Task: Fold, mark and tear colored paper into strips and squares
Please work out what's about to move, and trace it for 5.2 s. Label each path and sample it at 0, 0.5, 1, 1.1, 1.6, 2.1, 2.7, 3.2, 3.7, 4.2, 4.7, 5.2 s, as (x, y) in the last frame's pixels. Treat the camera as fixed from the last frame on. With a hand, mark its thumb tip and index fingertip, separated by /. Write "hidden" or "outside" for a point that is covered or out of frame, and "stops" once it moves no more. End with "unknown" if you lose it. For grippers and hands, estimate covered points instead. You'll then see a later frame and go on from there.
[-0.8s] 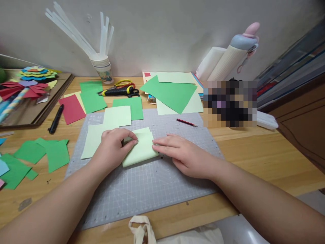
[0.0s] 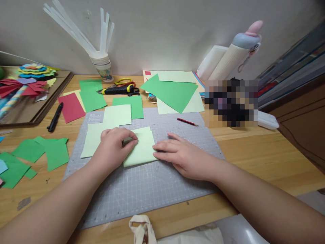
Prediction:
light green paper sheet: (140, 146) (140, 153) (140, 154) (139, 153) (139, 153) (140, 152) (144, 160) stops
left hand: (136, 141)/(136, 142) (138, 157)/(138, 158) (139, 147)/(138, 138) (137, 145)/(138, 138) (143, 145)/(140, 144) (144, 142)/(140, 142) (145, 145)/(139, 146) (146, 146)/(141, 145) (146, 145)/(142, 145) (146, 144)/(140, 145) (147, 142)/(141, 143) (147, 141)/(141, 143)
right hand: (170, 159)/(153, 158) (174, 170)/(158, 173) (171, 162)/(154, 161) (171, 161)/(152, 158) (171, 159)/(152, 152) (166, 165)/(160, 164) (161, 167)/(159, 159) (172, 166)/(157, 169) (178, 172)/(166, 174) stops

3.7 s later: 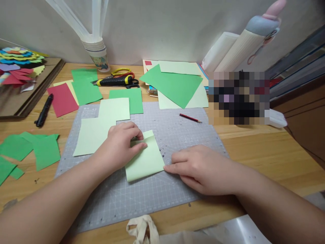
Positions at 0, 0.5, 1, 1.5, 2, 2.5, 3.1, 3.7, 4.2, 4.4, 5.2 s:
light green paper sheet: (144, 158) (143, 158) (144, 158) (144, 158) (143, 158) (145, 157) (144, 157) (144, 157) (145, 152) (144, 148) (143, 152)
left hand: (146, 143)/(140, 143) (146, 142)/(139, 143) (146, 140)/(139, 140) (146, 138)/(140, 140) (146, 139)/(140, 140) (146, 138)/(140, 140) (146, 138)/(140, 140) (146, 138)/(140, 140) (150, 162)/(152, 168) (148, 177)/(160, 173) (160, 190)/(164, 174)
right hand: (180, 173)/(167, 174) (178, 174)/(166, 177) (178, 175)/(165, 175) (178, 174)/(165, 175) (177, 173)/(161, 170) (169, 159)/(154, 149) (172, 157)/(156, 148) (162, 153)/(151, 141) (161, 151)/(147, 142) (162, 151)/(148, 142) (157, 153)/(149, 141)

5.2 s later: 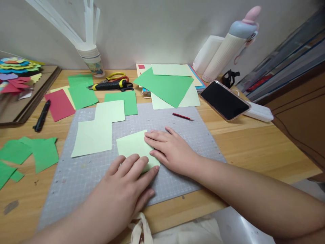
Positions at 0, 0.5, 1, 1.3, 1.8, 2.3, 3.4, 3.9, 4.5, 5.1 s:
left hand: (154, 184)/(157, 170) (126, 196)/(130, 189) (131, 176)/(135, 159) (136, 176)/(136, 156) (138, 175)/(142, 159) (138, 174)/(142, 159) (138, 173)/(142, 159) (142, 182)/(152, 169) (156, 184)/(159, 169) (150, 180)/(155, 174)
right hand: (151, 151)/(143, 140) (152, 152)/(144, 140) (152, 152)/(143, 141) (159, 142)/(152, 127) (157, 146)/(144, 137) (161, 142)/(146, 136) (162, 141)/(147, 135) (157, 144)/(145, 137) (154, 146)/(145, 137) unknown

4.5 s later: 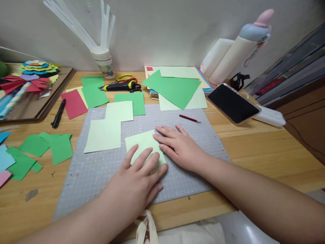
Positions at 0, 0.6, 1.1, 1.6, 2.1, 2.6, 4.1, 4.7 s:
light green paper sheet: (145, 150) (145, 149) (145, 148) (145, 153) (145, 154) (147, 154) (150, 161) (148, 149)
left hand: (163, 182)/(166, 168) (157, 178)/(162, 173) (156, 178)/(164, 170) (138, 187)/(147, 177) (119, 199)/(131, 189) (140, 153)/(135, 140) (123, 173)/(123, 175) (136, 164)/(132, 171)

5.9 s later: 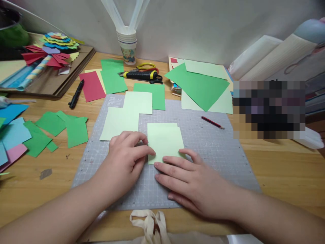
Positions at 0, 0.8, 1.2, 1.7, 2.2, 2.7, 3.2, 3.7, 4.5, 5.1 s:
light green paper sheet: (165, 143) (165, 142) (165, 143) (166, 142) (181, 171) (170, 157) (172, 154) (173, 155) (179, 154) (202, 162)
left hand: (143, 151)/(154, 155) (145, 155)/(158, 159) (146, 159)/(157, 160) (162, 145)/(156, 124) (167, 185)/(166, 190) (124, 157)/(139, 161) (155, 156)/(162, 142) (155, 155)/(162, 139) (152, 158)/(157, 138) (145, 151)/(139, 137)
right hand: (169, 195)/(158, 182) (185, 182)/(172, 169) (195, 182)/(185, 168) (189, 133)/(192, 140) (180, 134)/(177, 120) (187, 139)/(180, 131) (194, 134)/(192, 128) (196, 138)/(194, 132) (203, 154)/(202, 144) (223, 161)/(213, 152)

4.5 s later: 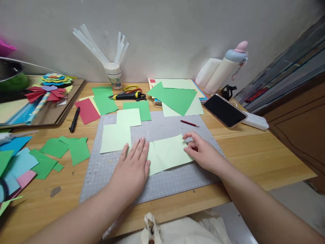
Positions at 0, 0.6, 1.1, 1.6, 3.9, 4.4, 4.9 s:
light green paper sheet: (168, 154) (187, 157) (182, 157) (187, 130) (170, 168) stops
light green paper square: hidden (145, 162) (160, 192) (137, 118) (136, 122) stops
light green paper square: (116, 138) (116, 138) (116, 138) (116, 138) (108, 187) (112, 178) (113, 187)
red pencil: (189, 123) (189, 123) (189, 123) (189, 123) (189, 123) (186, 128) (183, 135)
left hand: (147, 160)/(148, 144) (140, 156)/(134, 146) (146, 181)/(152, 178) (128, 118)/(126, 114) (118, 201)/(125, 198) (89, 205)/(102, 204) (91, 213)/(101, 208)
right hand: (185, 149)/(183, 141) (201, 151)/(193, 146) (194, 150)/(187, 147) (201, 130)/(200, 128) unknown

